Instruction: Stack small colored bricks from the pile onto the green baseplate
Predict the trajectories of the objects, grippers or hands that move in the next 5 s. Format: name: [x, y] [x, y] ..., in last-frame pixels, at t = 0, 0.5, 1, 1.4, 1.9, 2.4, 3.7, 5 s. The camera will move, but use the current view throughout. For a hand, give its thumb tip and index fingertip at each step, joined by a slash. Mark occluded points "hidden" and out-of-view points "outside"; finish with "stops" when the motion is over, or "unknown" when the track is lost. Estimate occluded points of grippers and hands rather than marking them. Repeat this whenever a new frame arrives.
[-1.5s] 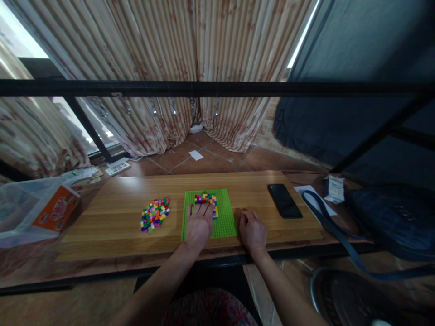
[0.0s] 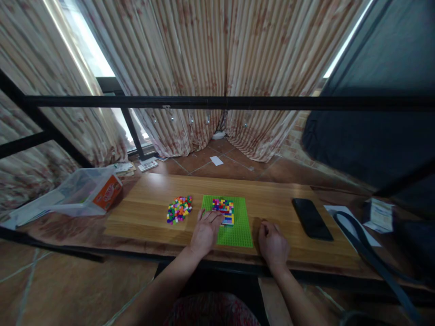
left hand: [218, 223]/[226, 220] [189, 210]/[192, 208] [191, 209]/[193, 210] [218, 210]/[221, 213] [225, 211]/[228, 210] [223, 212]/[229, 204] [223, 209]/[227, 203] [181, 221]/[184, 220]

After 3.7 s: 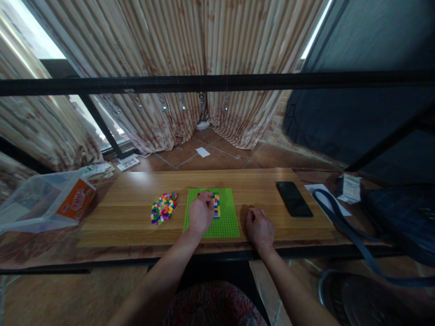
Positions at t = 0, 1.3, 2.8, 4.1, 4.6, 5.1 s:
left hand: [210, 202]/[213, 196] [167, 220]/[170, 218] [208, 204]/[212, 202] [206, 207]/[210, 203] [157, 227]/[161, 224] [159, 226]/[161, 221]

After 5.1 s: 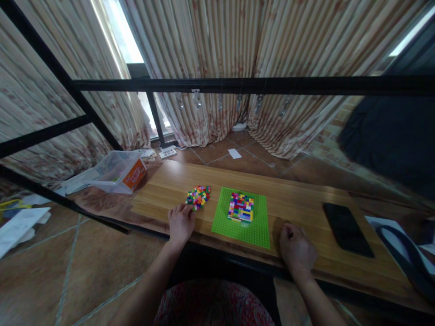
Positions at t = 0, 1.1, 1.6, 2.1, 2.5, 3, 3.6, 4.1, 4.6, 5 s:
small pale brick: hidden [190, 198] [226, 203] hidden hidden hidden hidden hidden hidden hidden
left hand: [192, 212]/[194, 208] [193, 199]/[195, 202] [226, 204]/[226, 206] [239, 207]/[243, 201] [240, 206]/[245, 197] [240, 206]/[245, 197] [241, 205]/[244, 206] [245, 203]/[243, 206] [237, 202]/[241, 201] [240, 202]/[244, 203]

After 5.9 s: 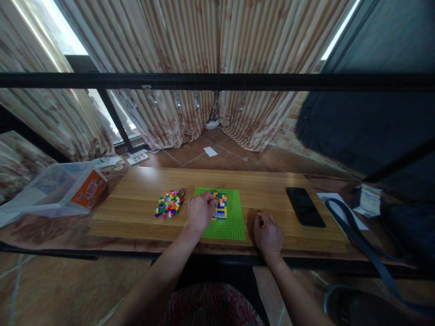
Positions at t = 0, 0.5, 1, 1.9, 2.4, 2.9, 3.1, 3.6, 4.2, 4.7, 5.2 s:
left hand: [212, 200]/[215, 202] [213, 200]/[217, 204] [216, 201]/[218, 205] [175, 215]/[177, 213] [178, 217]/[181, 216] [193, 212]/[198, 210] [202, 210]/[205, 208] [219, 203]/[224, 202] stops

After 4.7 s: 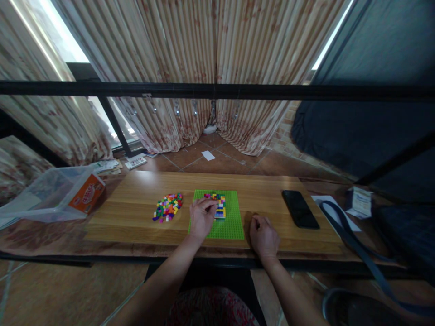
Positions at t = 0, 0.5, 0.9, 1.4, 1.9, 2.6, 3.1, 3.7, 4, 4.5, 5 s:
left hand: [216, 205]/[220, 205] [217, 205]/[220, 206] [214, 206]/[218, 206] [215, 207]/[218, 206] [215, 203]/[220, 207] [213, 210]/[218, 204] [214, 213]/[220, 206] [211, 220]/[216, 207] [176, 219]/[177, 210] [174, 214]/[174, 210] [176, 213]/[177, 209]

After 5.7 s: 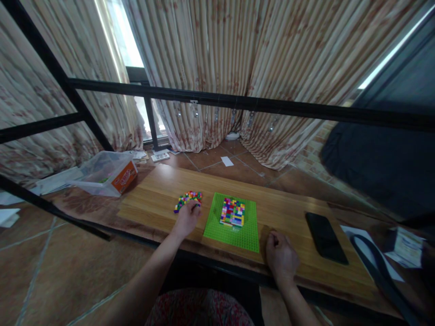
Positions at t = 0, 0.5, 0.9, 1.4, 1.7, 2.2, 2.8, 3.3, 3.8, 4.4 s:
small dark green brick: hidden hidden [200, 209] [193, 223] [197, 222] [205, 231] [191, 226] [196, 206] hidden hidden
left hand: [200, 208]/[202, 208] [202, 207]/[203, 207] [205, 212]/[201, 211] [198, 226]/[197, 224] [201, 224]/[200, 224] [205, 234]/[202, 231] [185, 231]/[186, 232] [179, 220]/[183, 220] [179, 219]/[183, 216] [184, 217]/[185, 216]
right hand: [273, 236]/[271, 235] [273, 236]/[271, 235] [273, 236]/[271, 235] [273, 236]/[272, 235] [273, 236]/[271, 235] [213, 235]/[212, 230] [192, 222]/[191, 225] [199, 208]/[194, 205] [192, 211]/[188, 210] [192, 207]/[188, 208]

